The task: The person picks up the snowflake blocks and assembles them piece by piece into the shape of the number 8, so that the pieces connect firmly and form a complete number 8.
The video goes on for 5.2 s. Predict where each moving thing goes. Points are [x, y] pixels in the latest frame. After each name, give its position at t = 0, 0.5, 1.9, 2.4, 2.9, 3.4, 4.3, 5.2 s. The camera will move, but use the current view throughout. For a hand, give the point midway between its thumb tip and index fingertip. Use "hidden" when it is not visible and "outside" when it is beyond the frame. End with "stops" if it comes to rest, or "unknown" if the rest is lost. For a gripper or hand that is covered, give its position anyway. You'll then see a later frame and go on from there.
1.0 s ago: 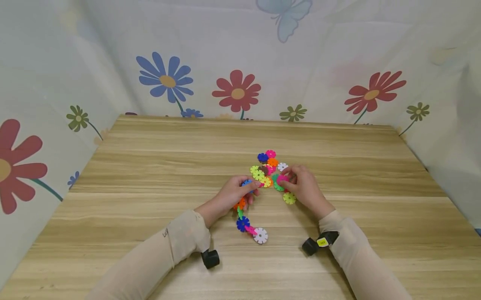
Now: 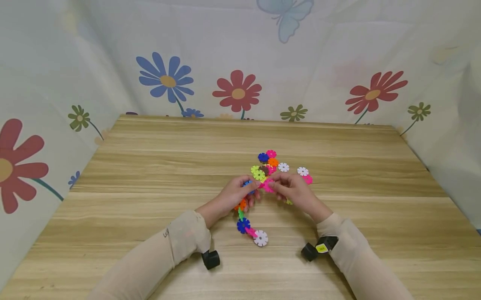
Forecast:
multicolored snowflake block chain: [242, 207] [241, 212] [238, 212] [238, 214] [237, 213] [238, 215] [237, 219] [237, 224]
pink snowflake block: [268, 186] [266, 190] [257, 182] [256, 184] [255, 183] [256, 186] [255, 188] [248, 193]
light green snowflake block: hidden hidden [280, 184] [279, 186] [272, 183] [265, 186] [263, 186] [261, 188]
right hand: [263, 184] [261, 185] [273, 185] [274, 185] [268, 184] [262, 188] [260, 187] [265, 184]

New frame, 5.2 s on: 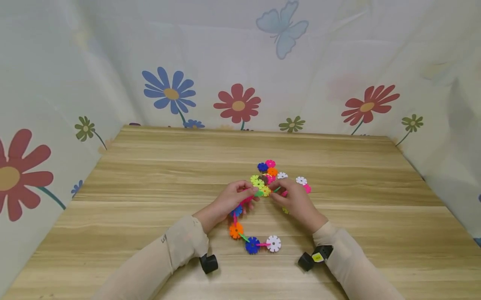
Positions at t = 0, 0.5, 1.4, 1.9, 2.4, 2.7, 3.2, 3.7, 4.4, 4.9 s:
multicolored snowflake block chain: [236, 230] [238, 233] [237, 232] [238, 233] [242, 239] stops
yellow snowflake block: [265, 191] [264, 190] [264, 192] [263, 192] [262, 198] [261, 194] [256, 191] stops
right hand: [264, 191] [261, 190] [261, 187] [258, 187] [255, 192] [256, 184] [270, 180] [274, 189] [277, 198] [275, 194]

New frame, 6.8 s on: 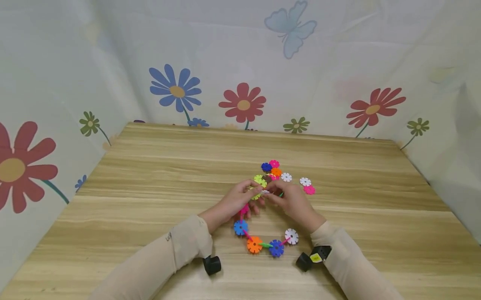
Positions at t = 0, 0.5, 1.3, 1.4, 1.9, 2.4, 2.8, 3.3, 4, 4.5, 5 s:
yellow snowflake block: [257, 194] [248, 191] [249, 194] [249, 194] [247, 191] [247, 190] [248, 191] [249, 193] [250, 196] [250, 199] [246, 198]
pink snowflake block: hidden hidden [290, 198] [290, 198] [292, 196] [285, 191] [276, 192] [270, 195] [266, 196] [266, 191] [260, 186]
right hand: [259, 193] [267, 187] [282, 193] [283, 195] [284, 195] [278, 188] [269, 188] [264, 191] [258, 187] [261, 179] [266, 182]

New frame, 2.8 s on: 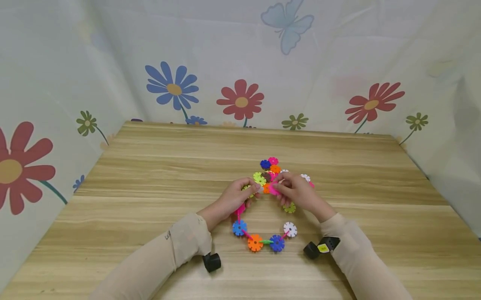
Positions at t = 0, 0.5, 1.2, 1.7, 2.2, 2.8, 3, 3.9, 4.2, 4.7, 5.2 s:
multicolored snowflake block chain: [256, 242] [256, 244] [261, 245] [260, 245] [262, 242] [261, 243] [261, 243] [262, 243] [262, 242] [263, 244] [267, 243]
white snowflake block: [259, 189] [260, 190] hidden hidden hidden hidden hidden [249, 190] [248, 189] hidden hidden
pink snowflake block: [274, 189] [269, 192] [265, 194] [265, 188] [259, 184] stops
dark green snowflake block: [278, 189] [278, 189] [278, 189] [278, 189] [278, 189] [278, 189] [279, 188] [276, 186] [271, 186] [266, 188] [265, 185]
right hand: [268, 186] [263, 189] [256, 185] [259, 176] [264, 180] [277, 190] [275, 189] [273, 186] [268, 188] [264, 192] [262, 187]

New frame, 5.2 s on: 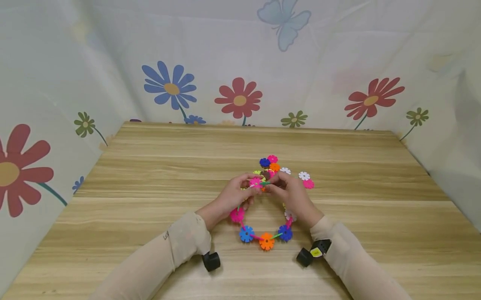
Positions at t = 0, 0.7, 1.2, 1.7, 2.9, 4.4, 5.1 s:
multicolored snowflake block chain: [267, 242] [268, 241] [267, 239] [270, 237] [269, 234] [279, 238] [279, 237]
pink snowflake block: [238, 216] [236, 220] [234, 219] [236, 220] [234, 220] [242, 233] [242, 232]
light green snowflake block: hidden [235, 209] [234, 209] [235, 209] [233, 209] [239, 222] [240, 221]
yellow snowflake block: hidden [238, 201] [236, 200] [237, 201] [234, 201] [238, 213] [237, 211]
pink snowflake block: [256, 183] [246, 182] [243, 180] [244, 181] [243, 182] [248, 192] [248, 198]
dark green snowflake block: [264, 183] [255, 189] [254, 190] [255, 189] [254, 189] hidden hidden
yellow snowflake block: [288, 205] [288, 205] [288, 205] [288, 205] [289, 203] [267, 193] [265, 187]
right hand: [261, 186] [265, 182] [279, 199] [272, 197] [283, 198] [259, 184] [266, 176]

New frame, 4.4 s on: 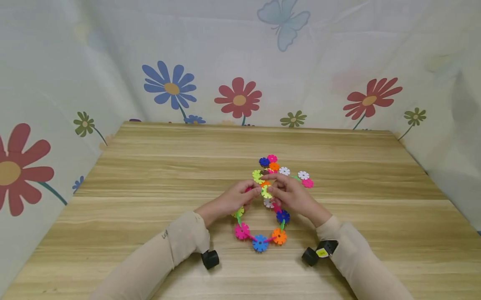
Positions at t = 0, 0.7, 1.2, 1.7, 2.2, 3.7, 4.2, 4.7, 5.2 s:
pink snowflake block: [248, 191] [248, 197] [245, 198] [243, 196] [242, 190] hidden hidden [243, 200] [240, 199]
yellow snowflake block: [267, 192] [265, 186] [259, 185] [258, 185] [257, 186] [254, 186] stops
pink snowflake block: [307, 183] [307, 183] [307, 183] [307, 182] [307, 181] [264, 188] stops
left hand: [256, 191] [257, 183] [256, 182] [254, 180] [256, 186] [256, 185] [256, 185] [255, 185] [252, 183]
right hand: [259, 183] [266, 175] [298, 172] [300, 181] [301, 177] [262, 191] [262, 190] [261, 188] [265, 200]

